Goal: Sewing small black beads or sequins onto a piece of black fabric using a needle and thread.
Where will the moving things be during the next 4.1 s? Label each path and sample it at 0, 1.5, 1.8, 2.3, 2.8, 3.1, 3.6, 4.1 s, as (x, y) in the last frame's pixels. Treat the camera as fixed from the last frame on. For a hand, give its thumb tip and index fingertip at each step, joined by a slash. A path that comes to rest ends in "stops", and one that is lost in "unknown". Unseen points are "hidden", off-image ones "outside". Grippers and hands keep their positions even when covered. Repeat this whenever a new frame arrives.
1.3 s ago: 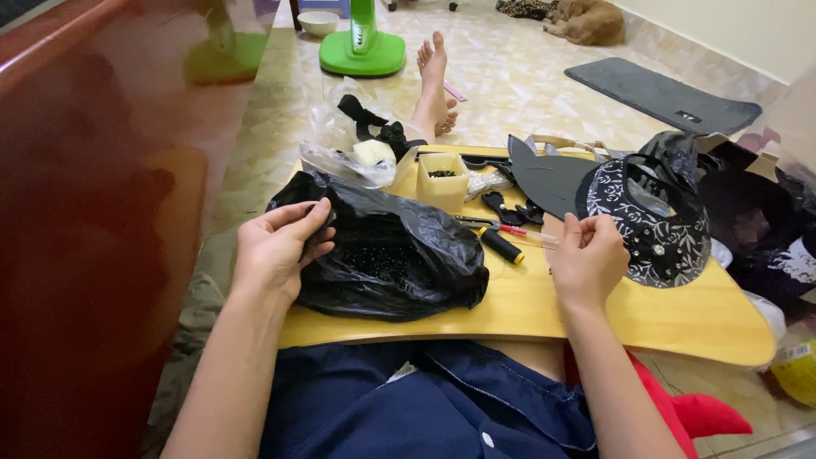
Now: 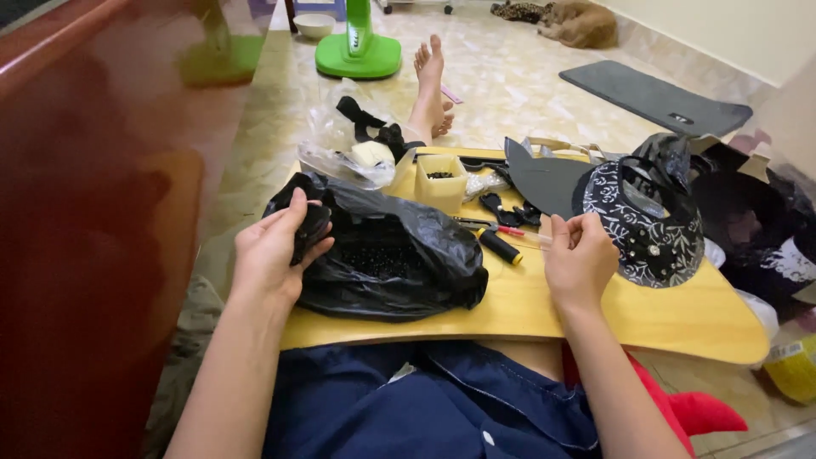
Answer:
black beaded fabric flower: (311, 229) (359, 217) (346, 233) (386, 359) stops
sewing needle with black thread: (564, 222) (574, 219) (616, 223) (522, 226) (436, 228) (432, 235) (421, 261) (420, 269)
black plastic bag of beads: (383, 252) (383, 252) (383, 252) (383, 252) (366, 256) stops
left hand: (299, 187)/(311, 207) (364, 207)/(352, 183) (342, 234)/(346, 211) (351, 241)/(350, 232) (374, 315)/(359, 303) (387, 274)/(358, 268) (413, 292)/(385, 219) (414, 306)/(386, 224)
right hand: (557, 216)/(562, 236) (567, 216)/(563, 231) (633, 209)/(625, 223) (499, 212)/(491, 214) (441, 238)/(439, 238) (442, 242)/(440, 238) (434, 267)/(429, 262) (435, 279)/(428, 272)

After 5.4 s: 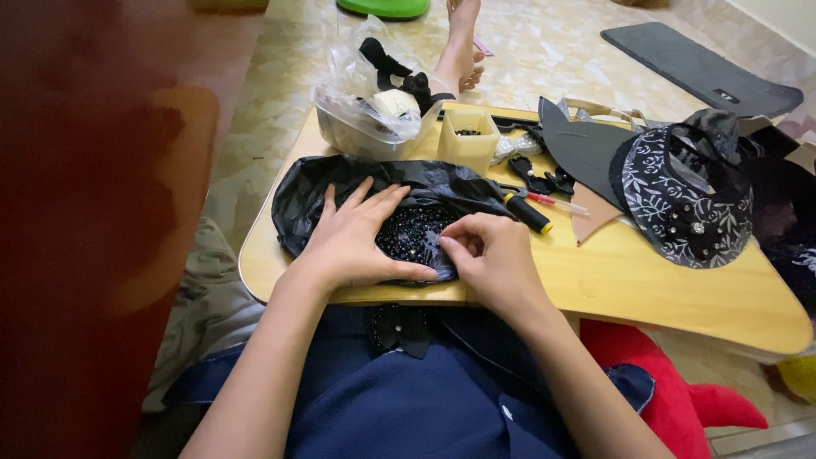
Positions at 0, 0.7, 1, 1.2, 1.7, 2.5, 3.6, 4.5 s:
right hand: (447, 246)/(443, 241) (449, 240)/(444, 234) (445, 240)/(439, 232) (442, 239)/(427, 235) (457, 237)/(450, 232) (450, 243)/(435, 233) (447, 241)/(432, 233) (434, 246)/(431, 243)

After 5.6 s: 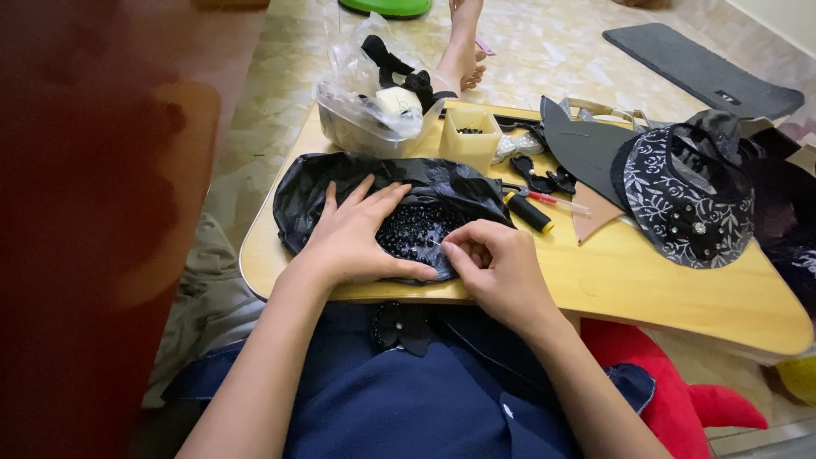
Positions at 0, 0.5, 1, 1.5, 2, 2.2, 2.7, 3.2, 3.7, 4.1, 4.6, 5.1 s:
sewing needle with black thread: (439, 244) (453, 229) (439, 238) (435, 240) (437, 241) (440, 229) (439, 225) (420, 243) (416, 242) (414, 241) (475, 189) (469, 192)
left hand: (434, 278)/(409, 188) (434, 277)/(409, 189) (433, 278)/(408, 188) (436, 279)/(410, 189) (434, 277)/(409, 189) (433, 277)/(409, 187) (435, 279)/(410, 188) (434, 280)/(410, 189) (433, 279)/(409, 189) (432, 279)/(408, 189) (434, 186)/(433, 174) (466, 208)/(465, 200)
right hand: (451, 253)/(445, 250) (461, 237)/(458, 238) (450, 249)/(444, 248) (448, 252)/(440, 240) (448, 251)/(445, 247) (451, 241)/(448, 236) (449, 234)/(444, 228) (434, 252)/(427, 248) (428, 251)/(422, 244) (425, 253)/(419, 245) (489, 181)/(472, 186) (480, 191)/(468, 187)

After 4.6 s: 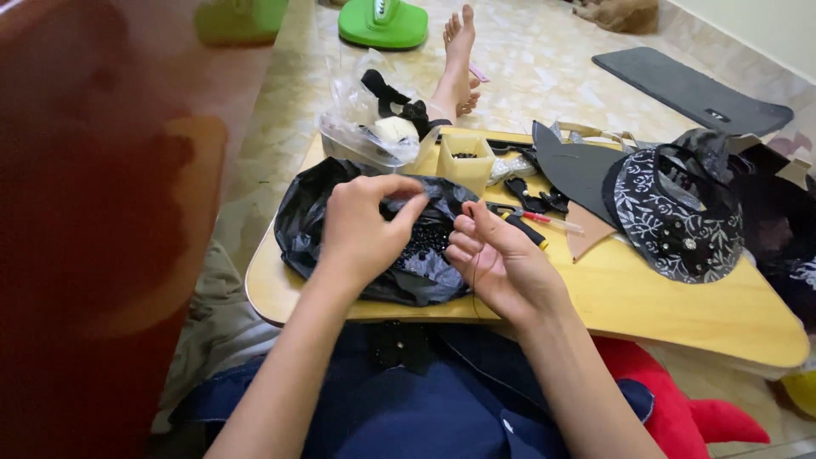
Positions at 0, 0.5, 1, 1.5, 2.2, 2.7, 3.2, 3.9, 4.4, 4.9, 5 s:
black beaded fabric flower: (400, 347) (400, 347) (400, 347) (372, 249) (384, 269) (393, 267) (439, 238) (464, 232) stops
sewing needle with black thread: (465, 205) (460, 209) (565, 194) (602, 203) (421, 223) (425, 248) (453, 215) (469, 199) (473, 202) stops
left hand: (426, 203)/(426, 192) (458, 223)/(457, 216) (423, 223)/(425, 239) (381, 210)/(392, 217) (423, 237)/(421, 246) (415, 219)/(417, 236) (450, 248)/(460, 213) (454, 216)/(462, 205) (453, 219)/(465, 202) (460, 211)/(468, 203) (460, 211)/(468, 201)
right hand: (478, 198)/(463, 203) (470, 207)/(459, 203) (579, 187)/(569, 189) (603, 204)/(604, 207) (418, 226)/(417, 216) (429, 255)/(428, 260) (458, 223)/(458, 223) (472, 203)/(471, 204) (480, 209)/(485, 198) stops

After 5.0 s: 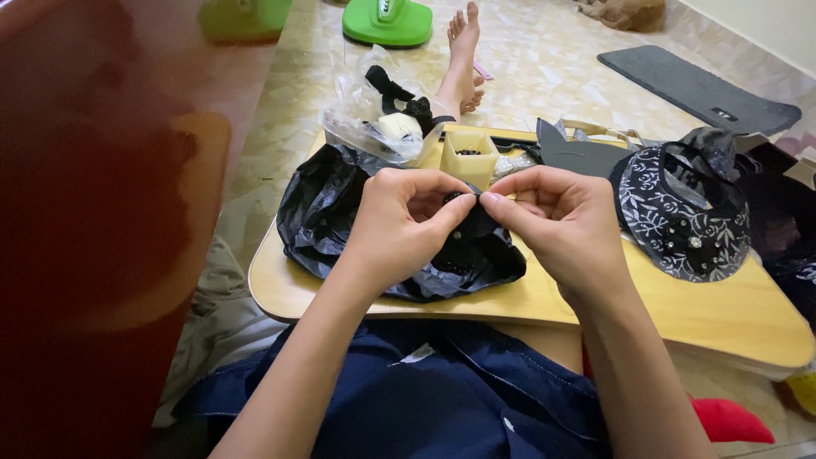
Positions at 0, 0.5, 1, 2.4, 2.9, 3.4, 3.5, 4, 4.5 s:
black beaded fabric flower: (468, 232) (469, 240) (465, 238) (334, 195) (364, 200) (442, 219) stops
sewing needle with black thread: (479, 196) (483, 201) (482, 200) (622, 188) (547, 185) (456, 182) (454, 185) (456, 190) (461, 193)
left hand: (462, 204)/(471, 194) (471, 214)/(476, 204) (466, 208)/(476, 200) (314, 171)/(312, 166) (354, 169)/(360, 160) (434, 188)/(440, 183) (441, 185)/(452, 184) (444, 183)/(453, 186) (448, 182)/(459, 187)
right hand: (487, 203)/(490, 191) (486, 208)/(490, 200) (490, 205)/(490, 197) (631, 192)/(625, 204) (609, 171)/(609, 172) (460, 191)/(473, 237) (453, 193)/(464, 241) (458, 198)/(477, 239) (465, 199)/(486, 239)

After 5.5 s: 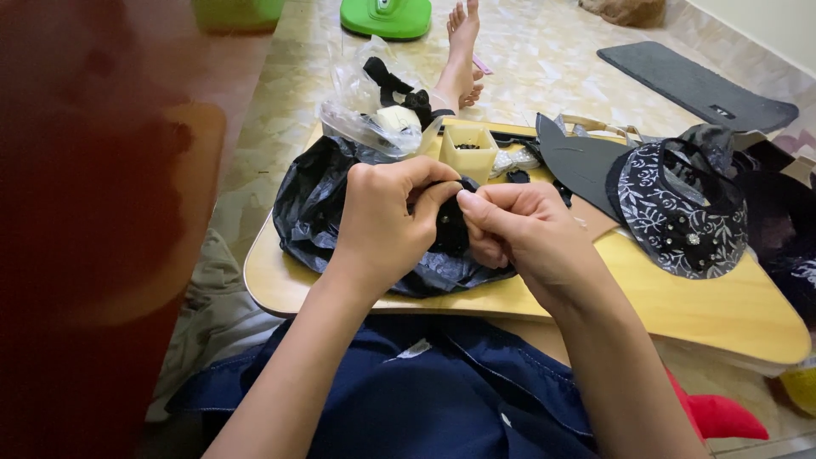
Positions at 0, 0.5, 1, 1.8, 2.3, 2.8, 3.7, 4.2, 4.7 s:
black beaded fabric flower: (447, 217) (449, 215) (448, 218) (405, 238) (396, 242) (406, 255) (430, 201) (436, 210) (438, 216)
sewing needle with black thread: (460, 190) (463, 180) (461, 199) (651, 160) (575, 188) (436, 222) (468, 191) (478, 204) (484, 200)
left hand: (444, 181)/(455, 185) (450, 174)/(457, 172) (450, 177)/(462, 182) (410, 216)/(415, 212) (405, 218)/(408, 222) (419, 227)/(431, 226) (458, 191)/(452, 185) (466, 208)/(458, 195) (471, 216)/(464, 201)
right hand: (458, 197)/(476, 240) (460, 177)/(465, 228) (483, 165)/(486, 188) (660, 156)/(643, 171) (586, 184)/(576, 185) (443, 230)/(442, 248) (471, 190)/(465, 200) (478, 200)/(478, 210) (485, 191)/(481, 196)

